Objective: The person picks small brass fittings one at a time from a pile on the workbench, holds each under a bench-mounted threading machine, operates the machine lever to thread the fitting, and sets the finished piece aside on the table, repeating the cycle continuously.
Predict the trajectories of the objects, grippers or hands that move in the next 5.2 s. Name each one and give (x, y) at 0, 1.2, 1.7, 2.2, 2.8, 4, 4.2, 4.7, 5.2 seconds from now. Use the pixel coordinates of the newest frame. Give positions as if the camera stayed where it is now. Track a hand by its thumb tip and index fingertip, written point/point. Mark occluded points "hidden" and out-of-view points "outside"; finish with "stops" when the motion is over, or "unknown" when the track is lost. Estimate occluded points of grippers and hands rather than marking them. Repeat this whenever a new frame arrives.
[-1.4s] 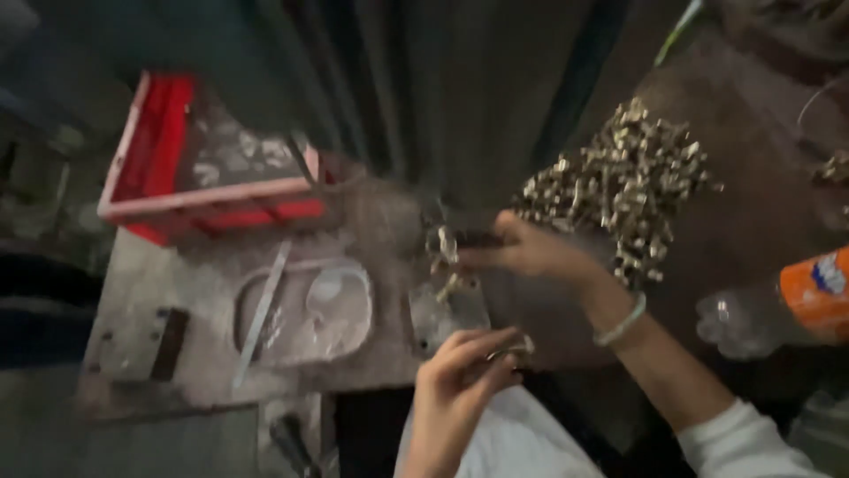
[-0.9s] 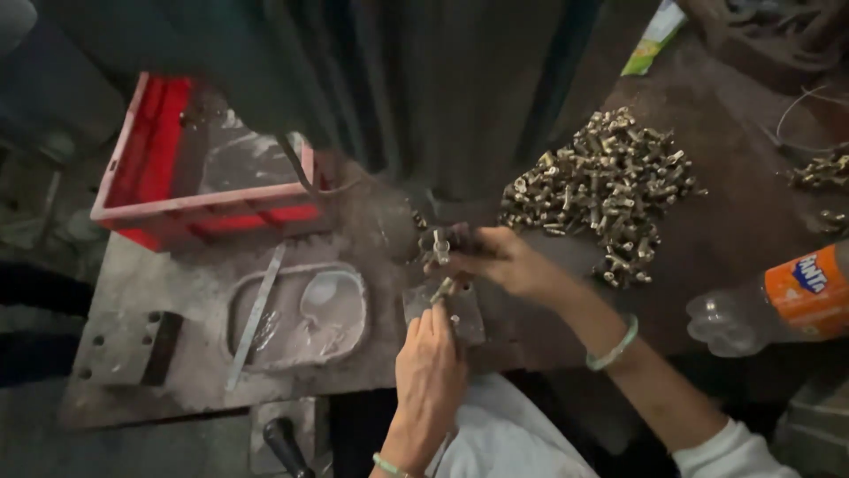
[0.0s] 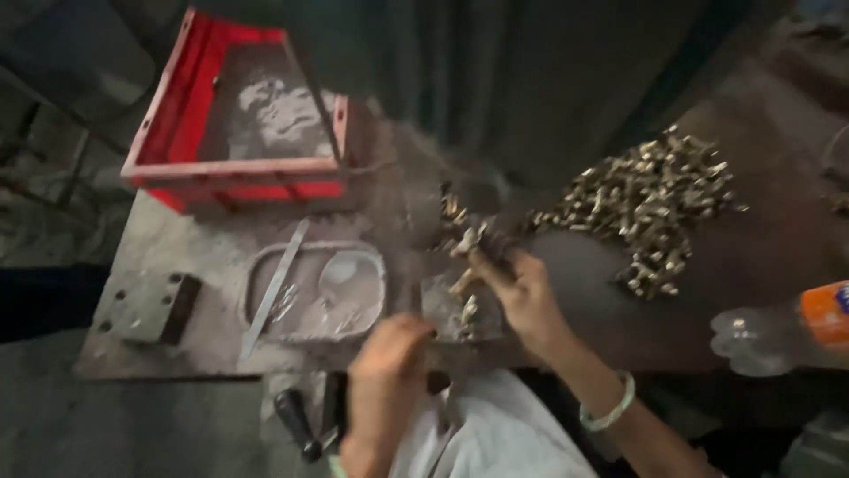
dark metal holding tool: (495, 248) (495, 244) (495, 246) (493, 249) (495, 251) (483, 306) (498, 297) (501, 250) (491, 249)
brass valve fitting: (467, 242) (472, 241) (473, 239) (470, 241) (473, 247) (252, 99) hidden hidden hidden
brass valve fitting: (468, 313) (468, 313) (468, 313) (468, 313) (468, 313) (471, 303) (471, 302) (478, 246) (466, 249)
dull brass stem piece: (462, 283) (462, 283) (462, 283) (458, 275) (444, 328) (451, 283) stops
left hand: (421, 352)/(430, 331) (459, 351)/(453, 337) (465, 333)/(462, 306) (466, 299)/(461, 277) (434, 332)/(422, 309) (391, 311)/(390, 282) (463, 320)/(455, 294) (443, 264)/(446, 239) (542, 235)/(547, 227)
right hand: (476, 258)/(464, 253) (477, 258)/(465, 253) (475, 256)/(465, 253) (476, 254)/(466, 250) (477, 263)/(465, 259) (500, 329)/(489, 320) (498, 318)/(489, 302) (492, 257)/(482, 246) (467, 259)/(470, 251)

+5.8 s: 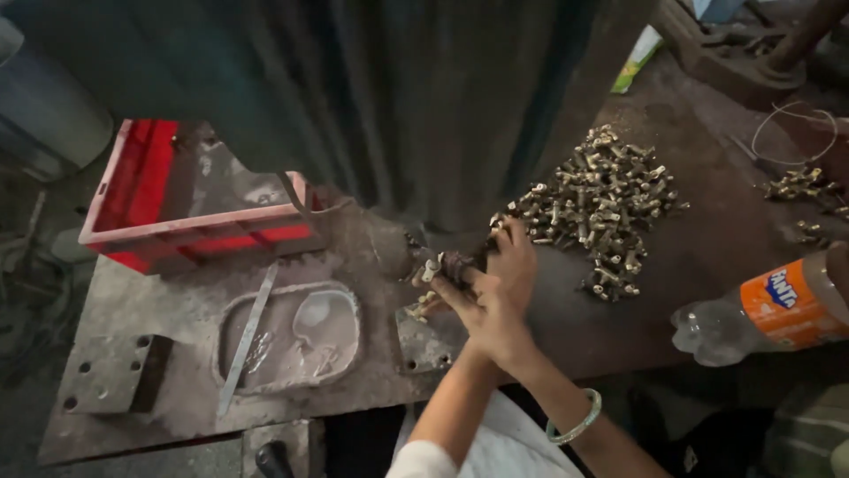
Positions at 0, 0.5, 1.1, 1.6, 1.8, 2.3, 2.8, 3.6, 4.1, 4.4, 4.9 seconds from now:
left hand: (509, 256)/(505, 236) (503, 345)/(498, 316) (589, 365)/(602, 330) (677, 399)/(697, 385) (681, 461)/(699, 456) (551, 256)/(557, 250) (574, 372)/(582, 345) (334, 352)/(336, 343) (416, 385)/(411, 376) (426, 370)/(418, 360) (426, 325)/(419, 305)
right hand: (432, 278)/(442, 266) (444, 279)/(431, 275) (434, 281)/(431, 272) (439, 283)/(431, 275) (443, 279)/(434, 275) (440, 281)/(433, 272) (437, 289)/(432, 276) stops

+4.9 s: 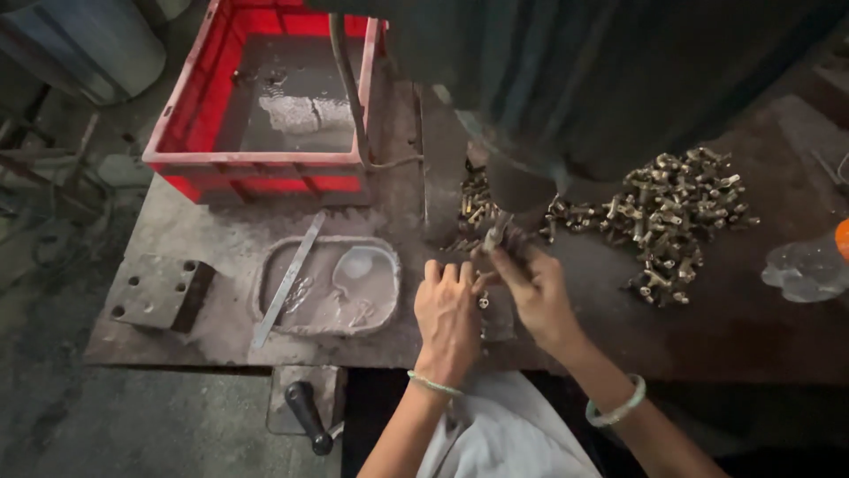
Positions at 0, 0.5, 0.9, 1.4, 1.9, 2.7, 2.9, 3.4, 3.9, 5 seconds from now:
dark metal holding tool: (516, 244) (516, 241) (527, 240) (500, 343) (492, 301) (516, 241) (512, 236) (514, 238) (513, 248) (517, 224)
brass valve fitting: (495, 236) (494, 234) (496, 233) (475, 327) hidden hidden hidden hidden hidden hidden
dull brass stem piece: (471, 279) (458, 330) (494, 260) (466, 284) stops
brass valve fitting: (484, 304) (484, 304) (484, 304) (484, 304) (474, 311) (502, 245) (493, 239) (495, 238) (490, 244) (481, 231)
brass valve fitting: hidden hidden hidden hidden hidden hidden hidden hidden (568, 300) (488, 310)
left hand: (471, 293)/(468, 273) (454, 337)/(442, 312) (471, 279)/(457, 242) (462, 344)/(463, 326) (463, 320)/(452, 299) (480, 284)/(456, 255) (541, 342)/(547, 303) (569, 309)/(566, 295) (557, 321)/(556, 311) (490, 325)/(497, 295)
right hand: (496, 253)/(486, 246) (496, 255)/(485, 248) (507, 265)/(498, 251) (493, 346)/(501, 329) (496, 322)/(490, 305) (505, 259)/(496, 247) (496, 255)/(481, 250) (497, 251)/(484, 241) (502, 250)/(496, 235) (505, 243)/(485, 238)

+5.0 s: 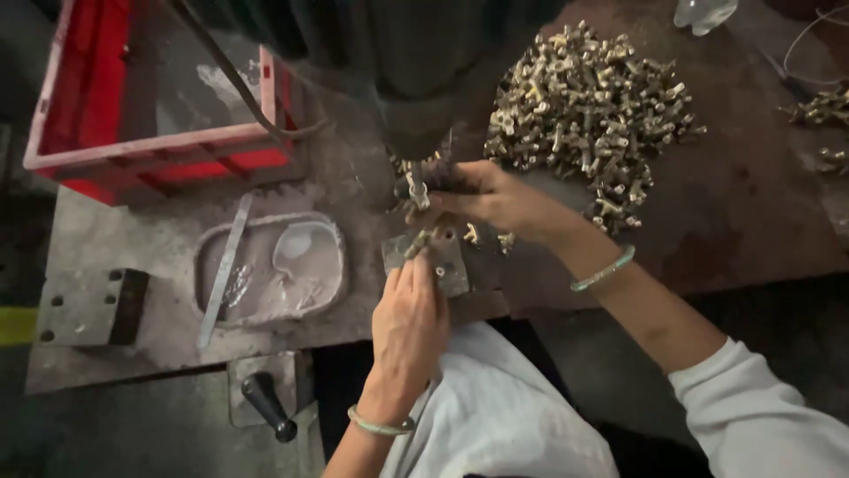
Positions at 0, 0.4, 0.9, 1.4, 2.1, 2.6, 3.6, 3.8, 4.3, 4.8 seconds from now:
dark metal holding tool: (444, 178) (445, 176) (444, 173) (445, 179) (438, 193) (436, 196) (443, 203) stops
left hand: (438, 289)/(441, 257) (517, 346)/(506, 290) (571, 343)/(569, 292) (603, 392)/(636, 373) (517, 258)/(515, 249) (565, 193)/(570, 184) (315, 295)/(317, 280) (319, 281)/(319, 270) (396, 313)/(390, 301) (400, 278)/(390, 267)
right hand: (433, 201)/(414, 199) (433, 201)/(414, 196) (431, 196)/(412, 192) (434, 200)/(414, 195) (421, 210)/(409, 207) stops

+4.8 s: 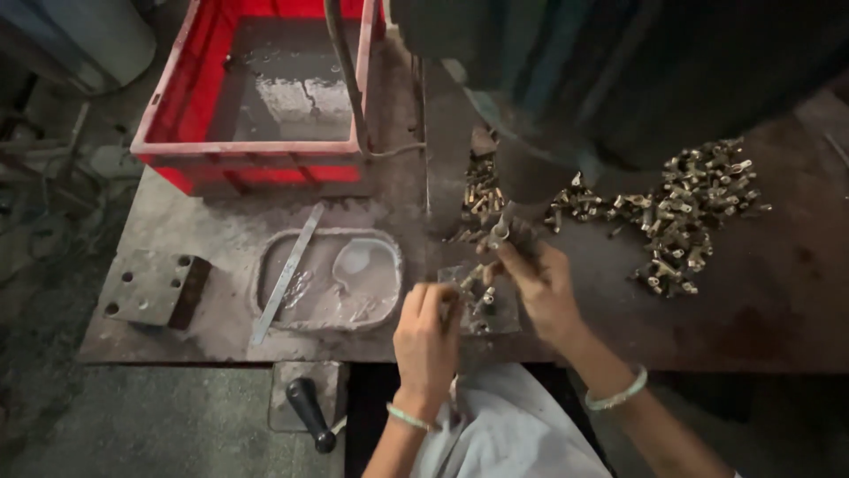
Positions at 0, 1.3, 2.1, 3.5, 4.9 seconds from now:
dark metal holding tool: (523, 238) (516, 297) (513, 282) (520, 220) (509, 234)
dull brass stem piece: (471, 279) (463, 295) hidden (466, 280) (466, 280)
brass valve fitting: (500, 231) (494, 296) hidden hidden hidden
brass valve fitting: (486, 300) (486, 300) (488, 284) (488, 227) (485, 234)
brass valve fitting: hidden hidden hidden (554, 321) (480, 305)
left hand: (463, 305)/(455, 293) (451, 305)/(469, 271) (482, 306)/(471, 277) (549, 321)/(549, 308) (583, 346)/(581, 335)
right hand: (502, 245)/(490, 240) (505, 296)/(497, 287) (506, 304)/(500, 281) (509, 241)/(491, 237) (492, 247)/(481, 241)

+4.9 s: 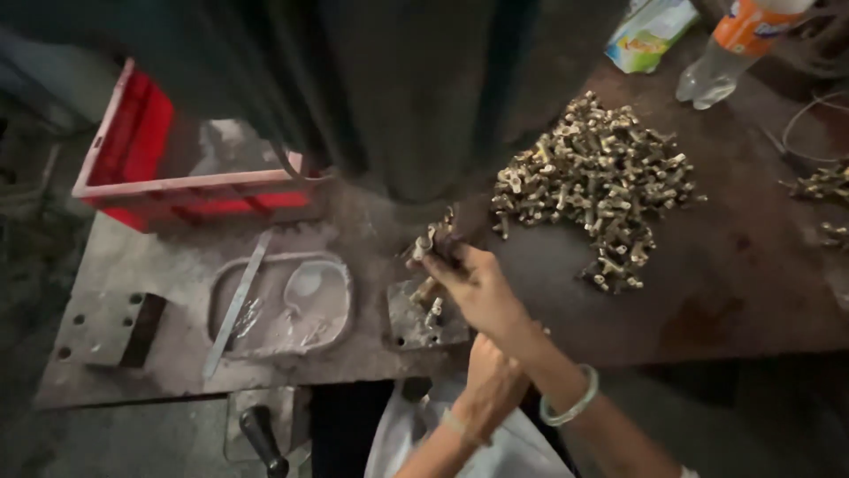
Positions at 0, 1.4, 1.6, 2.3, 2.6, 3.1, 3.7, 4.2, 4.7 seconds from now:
dark metal holding tool: (444, 244) (443, 249) (443, 253) (449, 251) (450, 257) (467, 286) (440, 302) (462, 257) (456, 239)
dull brass stem piece: (423, 292) (423, 292) (423, 292) (410, 302) (391, 298) (403, 292) (417, 286) stops
brass valve fitting: (423, 246) (407, 247) (408, 251) (418, 246) (419, 251) (438, 276) hidden hidden hidden
brass valve fitting: (434, 312) (434, 312) (434, 312) (434, 312) (434, 312) (434, 312) (438, 279) (441, 247) (430, 244)
left hand: (533, 345)/(531, 335) (408, 360)/(404, 348) (412, 349)/(407, 336) (408, 316)/(398, 295) (383, 313)/(368, 284) (401, 300)/(403, 278) (365, 320)/(356, 289) (404, 270)/(395, 246) (489, 300)/(488, 295)
right hand: (428, 258)/(419, 253) (425, 260)/(416, 259) (425, 262)/(416, 261) (430, 263)/(422, 262) (432, 264)/(422, 262) (457, 300)/(458, 290) (451, 323)/(446, 309) (445, 259)/(435, 251) (444, 256)/(432, 249)

